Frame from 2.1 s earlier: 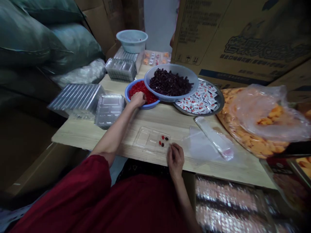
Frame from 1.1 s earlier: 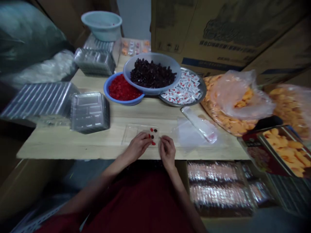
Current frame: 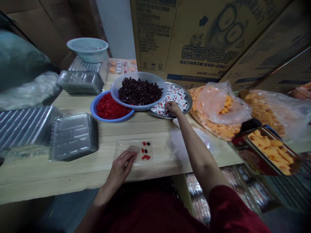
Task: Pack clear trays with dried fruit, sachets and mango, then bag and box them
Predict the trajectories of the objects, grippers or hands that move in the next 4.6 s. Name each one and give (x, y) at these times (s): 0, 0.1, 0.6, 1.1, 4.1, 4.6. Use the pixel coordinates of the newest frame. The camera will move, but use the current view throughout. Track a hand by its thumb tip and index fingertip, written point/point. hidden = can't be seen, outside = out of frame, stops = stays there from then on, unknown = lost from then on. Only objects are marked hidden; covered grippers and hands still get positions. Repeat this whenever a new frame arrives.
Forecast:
white and red sachet: hidden (165, 106) (144, 139) (135, 144) stops
white and red sachet: hidden (166, 107) (153, 136) (149, 152) (134, 158) (134, 158)
left hand: (135, 158)/(139, 156) (135, 158)/(139, 156) (138, 148)/(138, 141) (135, 145)/(136, 143) (128, 152)/(127, 150) (130, 154)/(129, 151)

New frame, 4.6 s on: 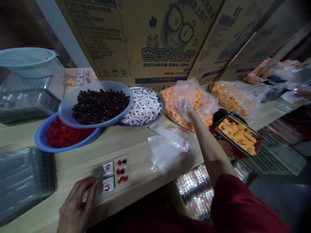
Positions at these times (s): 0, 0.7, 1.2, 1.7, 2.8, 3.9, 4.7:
orange mango piece: hidden (199, 107) (122, 172) (82, 182) (89, 180) (74, 187) (89, 191)
orange mango piece: hidden (201, 105) (123, 181) (115, 182) (108, 182) (88, 179) (88, 179)
left hand: (96, 187)/(96, 182) (93, 192)/(94, 187) (113, 179)/(115, 172) (78, 182)/(85, 175) (83, 184)/(86, 176) (75, 191)/(71, 187) (82, 192)/(87, 186)

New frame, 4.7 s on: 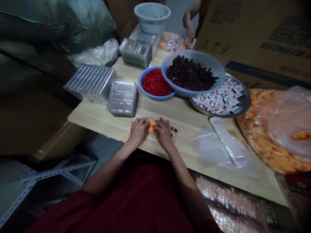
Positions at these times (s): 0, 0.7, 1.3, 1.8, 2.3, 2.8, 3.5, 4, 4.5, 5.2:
clear plastic lid: hidden (122, 97) (122, 97) (122, 97) (165, 124) (161, 132) (167, 123) (165, 127) (151, 133) (151, 126)
clear plastic lid: hidden hidden hidden hidden (167, 123) (161, 131) (165, 121) (163, 125) (149, 130) (125, 95)
left hand: (149, 127)/(150, 126) (128, 113)/(129, 111) (125, 113)/(124, 114) (125, 109)/(124, 112) (149, 149)/(151, 149) (153, 130)/(151, 132) (176, 142)/(173, 142) (174, 139)/(172, 140) (164, 133)/(162, 135) (130, 92)/(130, 92)
right hand: (154, 130)/(150, 129) (178, 135)/(176, 130) (177, 138)/(176, 134) (177, 139)/(175, 136) (160, 136)/(154, 131) (176, 138)/(176, 132) (182, 134)/(168, 121) (179, 135)/(166, 123) (165, 130)/(159, 122) (159, 125)/(160, 122)

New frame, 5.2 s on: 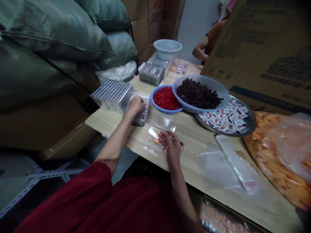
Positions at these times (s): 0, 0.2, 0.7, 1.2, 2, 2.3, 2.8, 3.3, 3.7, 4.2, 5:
clear compartment tray: (167, 142) (167, 142) (167, 142) (167, 142) (177, 155) (177, 159) (169, 145) (171, 146) (175, 146) (180, 159) (188, 165)
red dried fruit pieces: (175, 153) (175, 153) (175, 153) (175, 153) (187, 167) (191, 173) (187, 154) (188, 154) (194, 153) (199, 168) hidden
white and red sachet: (171, 137) (171, 137) (171, 137) (171, 137) (181, 149) (180, 153) (172, 138) (173, 139) (177, 139) (184, 153) (191, 158)
white and red sachet: (167, 147) (167, 147) (167, 147) (167, 147) (177, 161) (178, 168) (173, 151) (175, 152) (180, 152) (186, 167) (193, 173)
orange mango piece: (156, 140) (156, 140) (156, 140) (156, 140) (165, 152) (165, 161) (159, 150) (161, 151) (166, 152) (170, 166) (177, 169)
orange mango piece: (162, 134) (162, 134) (162, 134) (162, 134) (170, 145) (168, 151) (160, 141) (161, 142) (166, 143) (169, 155) (177, 159)
clear plastic lid: (160, 136) (166, 141) (165, 146) (168, 140) (176, 154) (176, 159) (168, 144) (170, 145) (174, 146) (179, 158) (186, 164)
left hand: (144, 104)/(144, 104) (149, 101)/(149, 103) (160, 141)/(159, 132) (160, 130)/(160, 126) (168, 144)/(167, 139) (169, 156)/(171, 151) (162, 146)/(164, 140) (164, 146)/(166, 140) (170, 147)/(171, 143) (176, 161)/(173, 155) (184, 166)/(180, 162)
right hand: (168, 135)/(169, 133) (178, 141)/(178, 135) (172, 157)/(183, 146) (184, 146)/(186, 140) (192, 157)/(189, 152) (194, 160)/(196, 156) (203, 175)/(203, 172) (205, 169)/(202, 171) (200, 158)/(201, 168) (204, 163)/(203, 166) (198, 161)/(196, 165)

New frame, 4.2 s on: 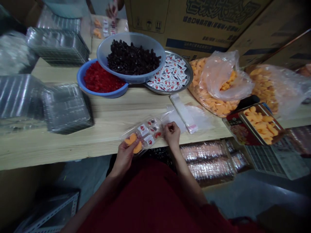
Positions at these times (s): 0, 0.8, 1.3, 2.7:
clear compartment tray: (143, 136) (151, 137) (163, 129) (181, 138)
white and red sachet: (143, 129) (151, 130) (162, 123) hidden
white and red sachet: (149, 140) (156, 142) hidden hidden
orange mango piece: (137, 148) (144, 146) (157, 139) (174, 144)
orange mango piece: (131, 139) (139, 138) (154, 133) (174, 139)
clear plastic lid: (143, 135) (151, 136) (163, 129) (177, 136)
clear plastic bag: (179, 120) (175, 122) (170, 125) (178, 136)
left hand: (139, 140)/(137, 136) (148, 139)/(146, 138) (155, 139)/(155, 136) (165, 157)/(168, 136)
right hand: (166, 126)/(167, 128) (161, 128)/(160, 132) (160, 130)/(161, 134) (182, 156)/(177, 149)

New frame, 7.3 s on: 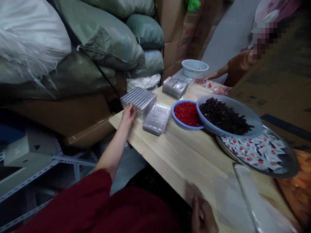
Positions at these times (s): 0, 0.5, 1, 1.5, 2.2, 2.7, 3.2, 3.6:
clear compartment tray: hidden hidden hidden (134, 111) (128, 110) (174, 152) (185, 163) (186, 165)
left hand: (133, 103)/(132, 106) (132, 103)/(131, 105) (132, 102)/(132, 106) (134, 104)/(133, 107) (130, 108)/(130, 111) (168, 166)/(169, 174) (183, 118)/(180, 115) (184, 112)/(184, 111)
right hand: (195, 201)/(194, 202) (196, 199)/(195, 199) (194, 200)/(193, 199) (193, 197)/(192, 196) (190, 194)/(189, 194) (194, 171)/(198, 162) (199, 181)/(208, 176) (202, 189)/(204, 180)

